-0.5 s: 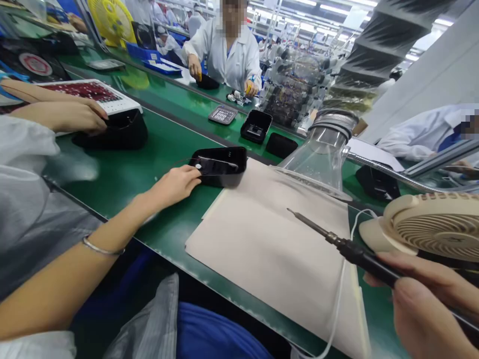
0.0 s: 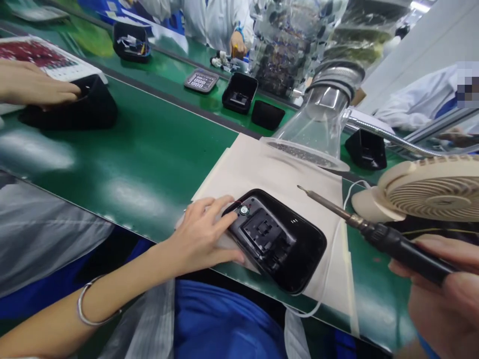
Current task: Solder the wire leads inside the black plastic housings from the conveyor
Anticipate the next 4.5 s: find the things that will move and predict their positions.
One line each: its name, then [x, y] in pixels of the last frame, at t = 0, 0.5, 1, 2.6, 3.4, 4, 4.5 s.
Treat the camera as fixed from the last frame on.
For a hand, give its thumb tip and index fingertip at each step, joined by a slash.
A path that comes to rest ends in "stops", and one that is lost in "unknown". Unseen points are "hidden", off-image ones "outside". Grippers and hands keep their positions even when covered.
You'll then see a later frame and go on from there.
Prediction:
soldering iron: hidden [385, 239] [395, 242] hidden [327, 226] [329, 217] [323, 220]
black plastic housing: [275, 239] [285, 231] [286, 229] [286, 228] [288, 242] [290, 239] [288, 237]
left hand: [243, 255]/[236, 218] [256, 216]/[246, 202] [244, 192]/[242, 191] [244, 202]/[251, 201] [279, 289]/[255, 214] [273, 282]/[256, 211] [280, 276]/[256, 210]

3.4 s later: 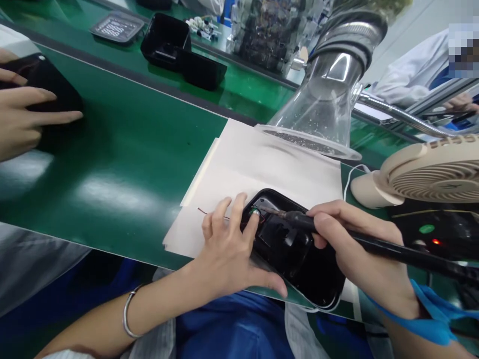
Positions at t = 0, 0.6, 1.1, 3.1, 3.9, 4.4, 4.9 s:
soldering iron: [344, 234] [348, 225] [340, 227] hidden [334, 223] [334, 222] [335, 219]
left hand: [289, 300]/[254, 216] [281, 290]/[255, 212] [288, 285]/[255, 212] [262, 221]/[255, 215] [255, 201]/[261, 215] stops
right hand: [318, 215]/[309, 227] [330, 211]/[320, 221] [314, 210]/[308, 225] unknown

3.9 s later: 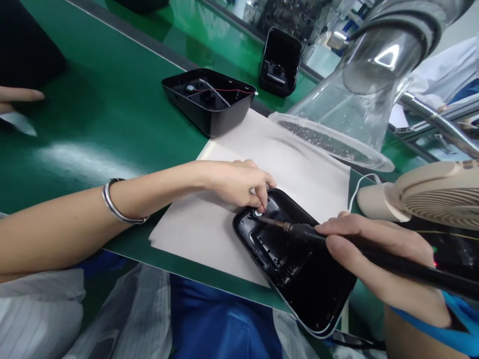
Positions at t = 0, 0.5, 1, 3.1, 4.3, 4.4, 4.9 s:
soldering iron: [352, 245] [349, 242] [349, 237] [372, 220] [437, 316] [447, 331] [399, 296]
black plastic housing: [296, 259] [298, 262] [297, 262] outside [252, 66] stops
black plastic housing: [210, 101] [210, 101] [210, 101] [210, 101] [228, 191] [273, 223] [323, 256]
left hand: [258, 201]/[262, 216] [258, 200]/[261, 217] [256, 199]/[262, 216] outside/[218, 0] [196, 216]/[204, 210] [238, 253]/[246, 251] [298, 283]/[284, 251]
right hand: [326, 236]/[320, 242] [328, 229]/[319, 240] [324, 225]/[318, 233] [392, 226]/[376, 214] unknown

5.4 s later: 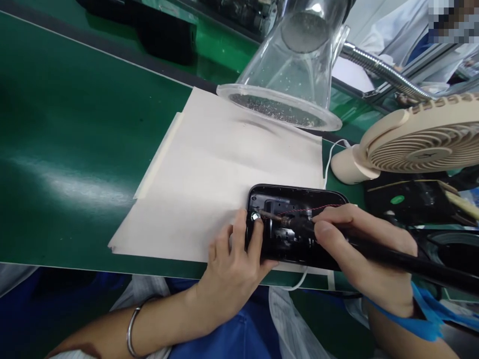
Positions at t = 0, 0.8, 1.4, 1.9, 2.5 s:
soldering iron: [344, 239] [336, 225] [343, 225] [368, 226] [351, 224]
black plastic housing: [299, 225] [299, 228] [299, 228] [304, 228] [297, 243]
left hand: [270, 252]/[259, 222] [264, 250]/[257, 221] [263, 249]/[258, 220] [258, 235]/[246, 209] [246, 204]/[252, 211]
right hand: [318, 220]/[320, 236] [320, 214]/[328, 230] [319, 210]/[327, 228] [360, 213]/[358, 220] [316, 210]/[319, 226]

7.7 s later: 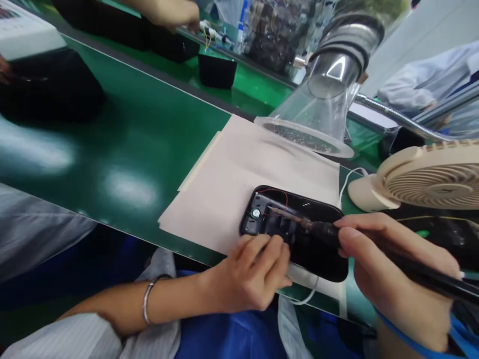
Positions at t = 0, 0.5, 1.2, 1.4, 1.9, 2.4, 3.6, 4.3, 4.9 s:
soldering iron: [352, 242] [340, 227] [330, 223] [328, 221] [327, 222] [349, 216] [332, 222] stops
black plastic housing: [296, 231] [294, 230] [293, 230] [294, 229] [293, 231] [295, 227] [297, 247] stops
left hand: [289, 278]/[287, 248] [274, 258]/[254, 215] [268, 252]/[253, 216] [267, 251]/[253, 216] [267, 254]/[254, 216] [253, 229]/[243, 208] [238, 213]/[249, 210] [240, 212]/[252, 206] [240, 212]/[251, 205]
right hand: [339, 223]/[335, 232] [307, 209]/[307, 227] [301, 208]/[304, 224] [301, 209]/[306, 225] [302, 209]/[305, 225] [338, 203]/[332, 209] [302, 207]/[301, 222] [306, 210]/[304, 222] [306, 210]/[305, 223]

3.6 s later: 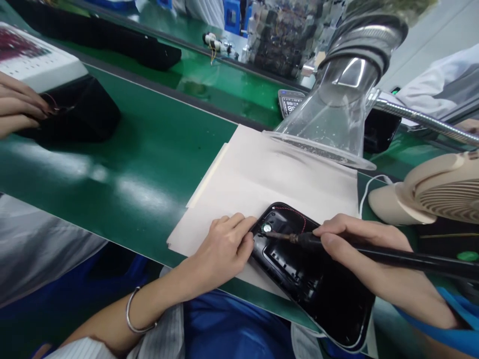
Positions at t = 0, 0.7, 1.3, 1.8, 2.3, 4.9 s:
soldering iron: [356, 250] [360, 247] [358, 247] [361, 247] [389, 252] hidden
black plastic housing: [314, 274] [314, 276] [314, 273] [314, 273] [309, 278] [256, 87]
left hand: [248, 232]/[259, 227] [249, 231]/[262, 223] [250, 231]/[262, 222] [250, 231]/[262, 222] [246, 224]/[257, 221] [159, 96]/[155, 98]
right hand: [319, 231]/[318, 247] [324, 234]/[322, 247] [323, 233]/[323, 249] [324, 233]/[327, 251] [364, 234]/[356, 238] unknown

